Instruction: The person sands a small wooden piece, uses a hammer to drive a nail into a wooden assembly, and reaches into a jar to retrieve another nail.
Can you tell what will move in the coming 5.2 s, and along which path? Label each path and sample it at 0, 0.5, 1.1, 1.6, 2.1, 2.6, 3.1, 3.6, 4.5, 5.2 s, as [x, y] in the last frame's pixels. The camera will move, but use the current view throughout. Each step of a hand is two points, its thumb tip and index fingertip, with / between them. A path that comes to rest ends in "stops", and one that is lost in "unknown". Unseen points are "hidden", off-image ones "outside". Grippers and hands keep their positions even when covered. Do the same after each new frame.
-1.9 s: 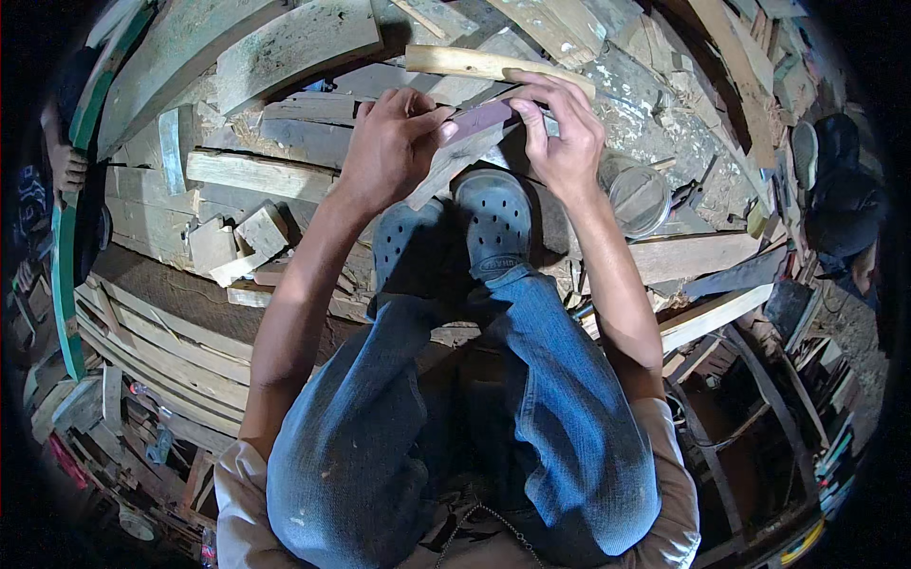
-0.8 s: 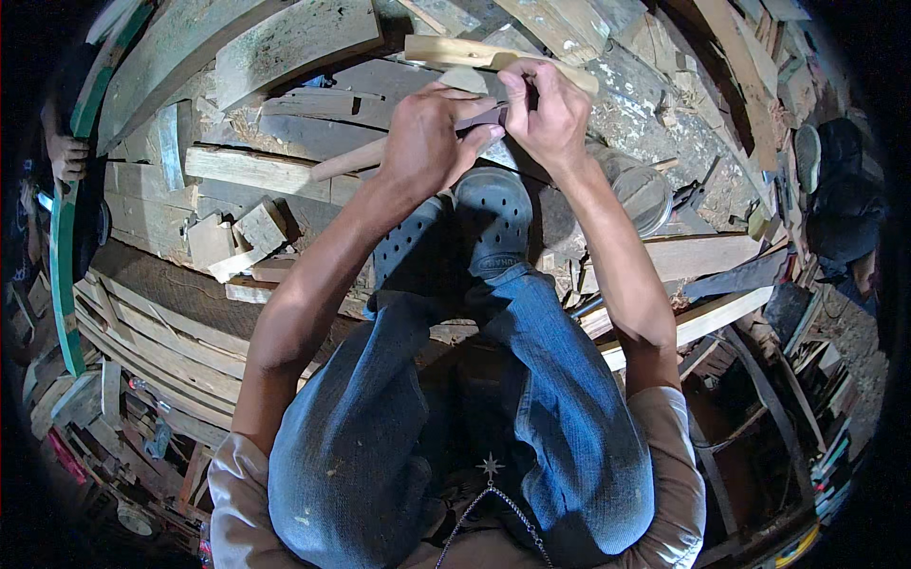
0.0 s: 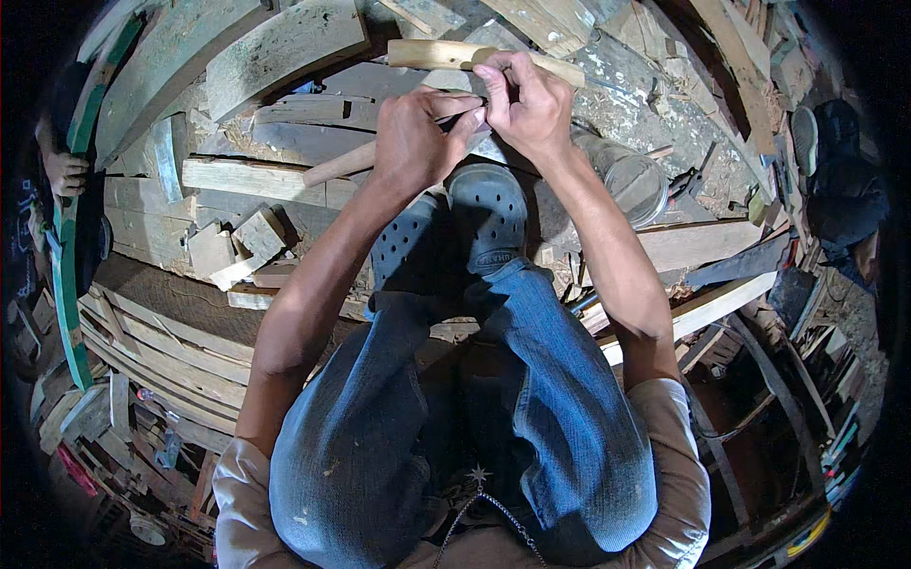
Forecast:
wooden stick: [373, 155] [375, 154] [378, 151] [378, 152] [387, 150] stops
purple sandpaper strip: [475, 114] [492, 119] [494, 118] [489, 112] [500, 110] [490, 110] [501, 111] [506, 113] [502, 109] hidden
left hand: [482, 120]/[479, 106] [482, 111]/[479, 98] [478, 113]/[477, 100] [490, 118]/[484, 91] [503, 125]/[500, 98] [502, 121]/[500, 96] [500, 113]/[493, 96] [503, 114]/[494, 96] [503, 123]/[499, 102] [500, 125]/[496, 105]
right hand: [479, 67]/[490, 65] [510, 101]/[511, 95] [508, 105]/[513, 100] [513, 97]/[519, 95] [517, 86]/[524, 86] [511, 78]/[517, 81] [525, 86]/[531, 84] [521, 95]/[524, 93] [511, 102]/[515, 97] [512, 103]/[512, 98]

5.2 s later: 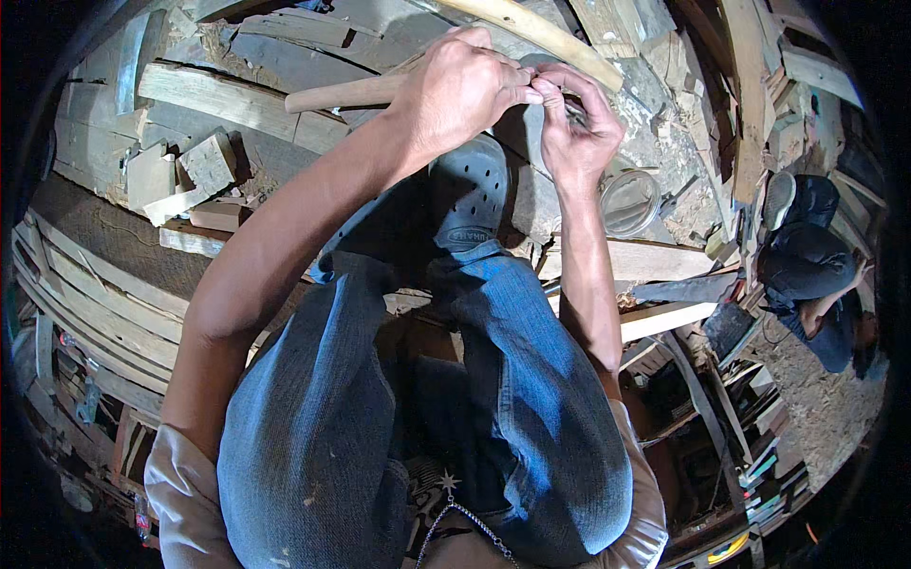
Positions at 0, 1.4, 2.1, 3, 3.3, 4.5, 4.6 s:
left hand: [520, 100]/[523, 78] [532, 88]/[537, 74] [531, 81]/[531, 70] [516, 86]/[533, 76] [512, 87]/[532, 78] [507, 92]/[535, 84] [504, 92]/[532, 86]
right hand: [541, 82]/[545, 76] [539, 87]/[544, 76] [523, 98]/[537, 75] [521, 86]/[534, 70] stops

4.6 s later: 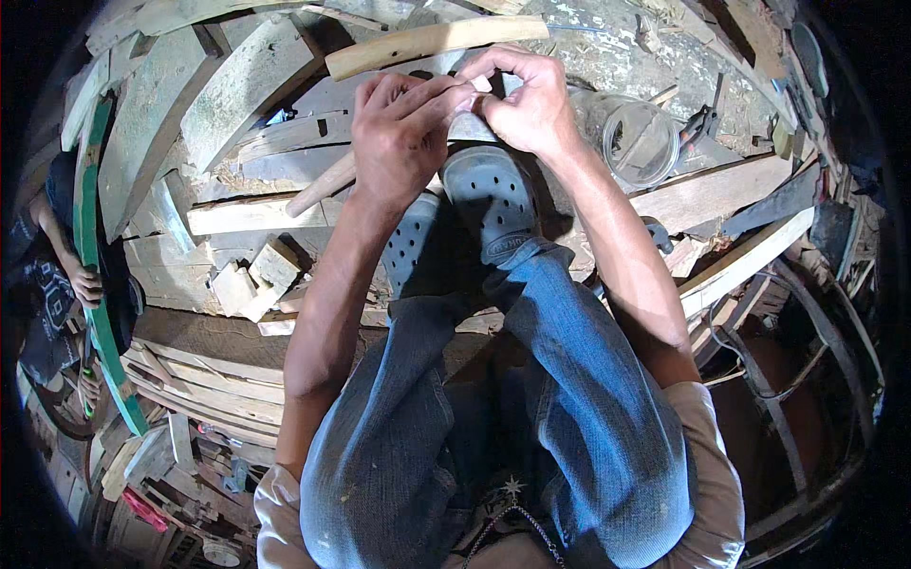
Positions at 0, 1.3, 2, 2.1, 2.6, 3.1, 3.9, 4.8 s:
left hand: [450, 109]/[464, 91] [454, 95]/[448, 83] [457, 99]/[455, 77] [458, 103]/[460, 78] [450, 101]/[454, 83] [495, 106]/[495, 77] [460, 110]/[458, 91] [453, 102]/[459, 86]
right hand: [474, 91]/[462, 75] [455, 93]/[460, 78] [455, 95]/[462, 79] [458, 95]/[467, 83] [460, 98]/[468, 83] [503, 92]/[501, 73] [462, 104]/[464, 83] [463, 106]/[466, 82]

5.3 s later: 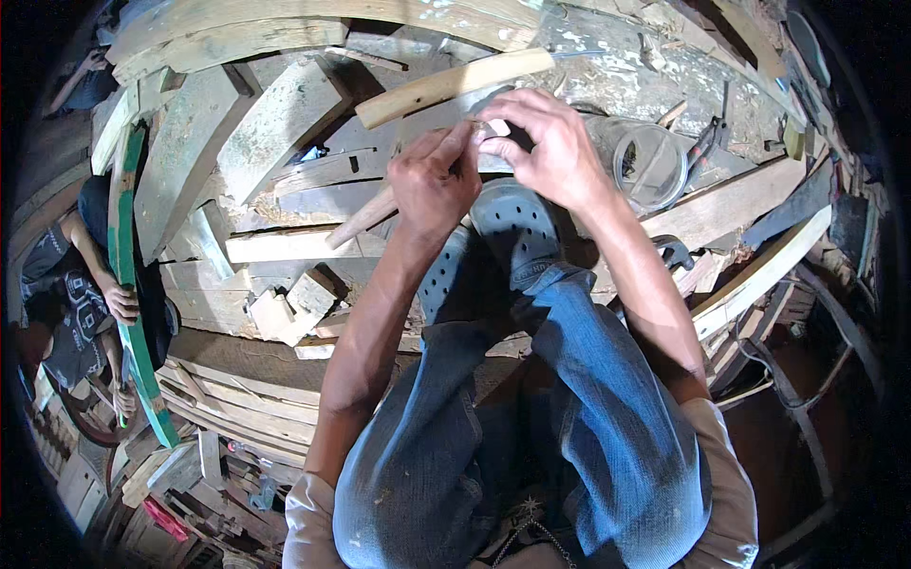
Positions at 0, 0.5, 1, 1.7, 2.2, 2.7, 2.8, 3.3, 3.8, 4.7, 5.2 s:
claw hammer: [673, 255] [667, 264] [700, 274] [555, 152] [548, 148] [556, 152] [558, 148] [544, 147] [522, 159] [542, 133] [532, 138]
right hand: [485, 151]/[486, 116] [647, 267]/[672, 272] [691, 275]/[679, 282] [547, 166]/[563, 175] [539, 164]/[555, 143] [538, 168]/[549, 152] [538, 169]/[547, 148] [530, 163]/[539, 138] [513, 165]/[521, 144] [527, 148]/[536, 144] [516, 154]/[534, 143]

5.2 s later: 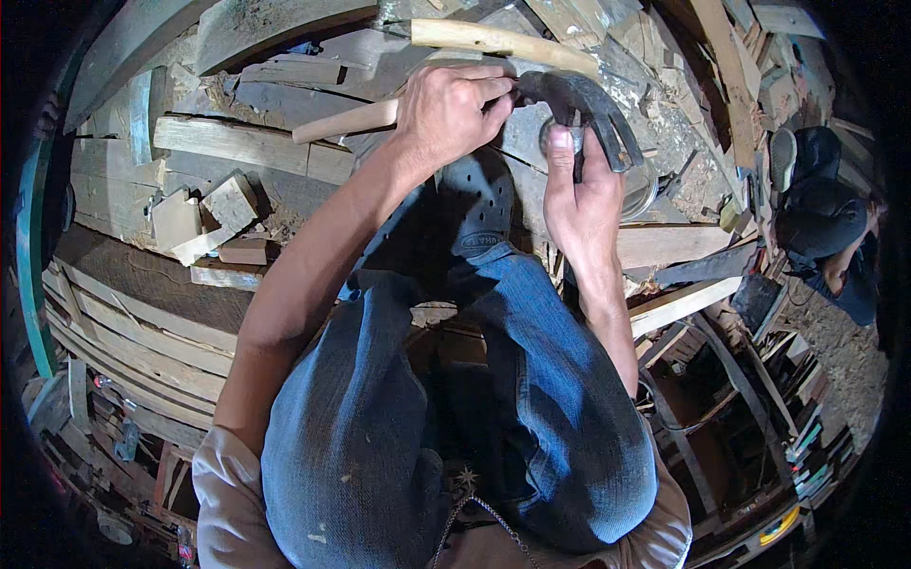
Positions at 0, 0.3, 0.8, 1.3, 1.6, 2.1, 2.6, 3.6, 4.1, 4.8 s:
wooden stick: [393, 112] [389, 112] [392, 109] [392, 112] [393, 110] [394, 111] [384, 112] [374, 134] stops
claw hammer: [578, 122] [602, 125] [580, 123] [568, 123] [569, 124] [581, 124] [600, 120] [567, 119] [573, 115] [546, 121]
left hand: [504, 99]/[507, 84] [503, 98]/[506, 83] [495, 96]/[505, 81] [499, 99]/[504, 86] [497, 100]/[500, 85] [499, 99]/[505, 85] [495, 95]/[501, 81] [477, 98]/[483, 87] stops
right hand: [552, 128]/[557, 127] [572, 127]/[572, 121] [557, 129]/[559, 111] [554, 129]/[554, 112] [551, 129]/[554, 112] [556, 129]/[559, 123] [564, 123]/[561, 120] [534, 128]/[542, 110] [544, 124]/[544, 106] [531, 128]/[534, 117]

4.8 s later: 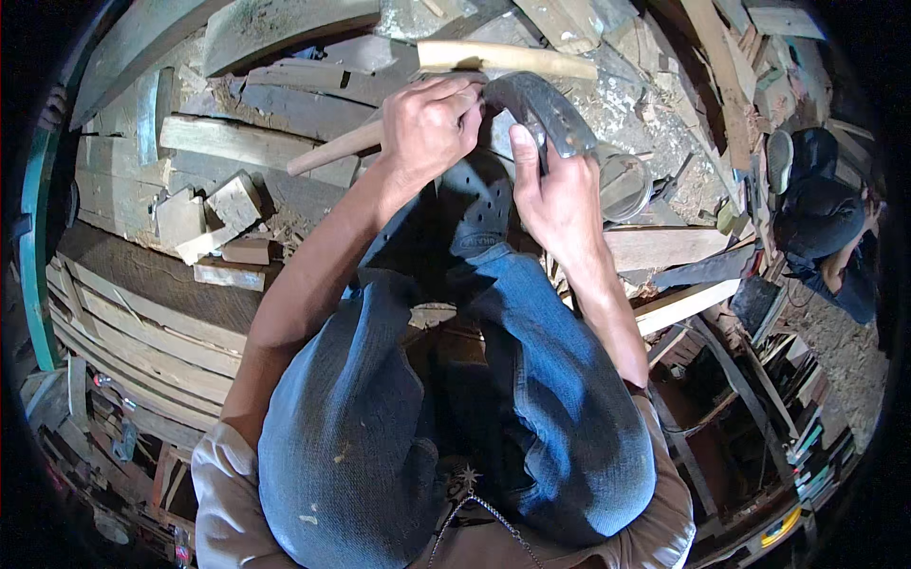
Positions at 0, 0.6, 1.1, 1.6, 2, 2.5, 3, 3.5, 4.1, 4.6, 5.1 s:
claw hammer: [541, 124] [541, 121] [569, 111] [569, 124] [554, 124] [555, 120] [544, 111] [563, 115] [563, 117] [554, 115] [553, 128]
left hand: [471, 99]/[477, 90] [471, 104]/[476, 94] [480, 100]/[481, 91] [487, 106]/[481, 85] [487, 114]/[481, 94] [490, 109]/[479, 91] [487, 107]/[477, 90] [486, 106]/[483, 89] [478, 99]/[477, 85] [478, 97]/[478, 82] [480, 110]/[482, 93]
right hand: [526, 130]/[530, 120] [527, 125]/[532, 108] [539, 118]/[540, 124] [546, 133]/[544, 122] [530, 134]/[533, 116] [528, 131]/[532, 117] [520, 125]/[531, 113] [532, 128]/[533, 119] [534, 131]/[533, 122] [527, 125]/[533, 134] [534, 134]/[540, 129]

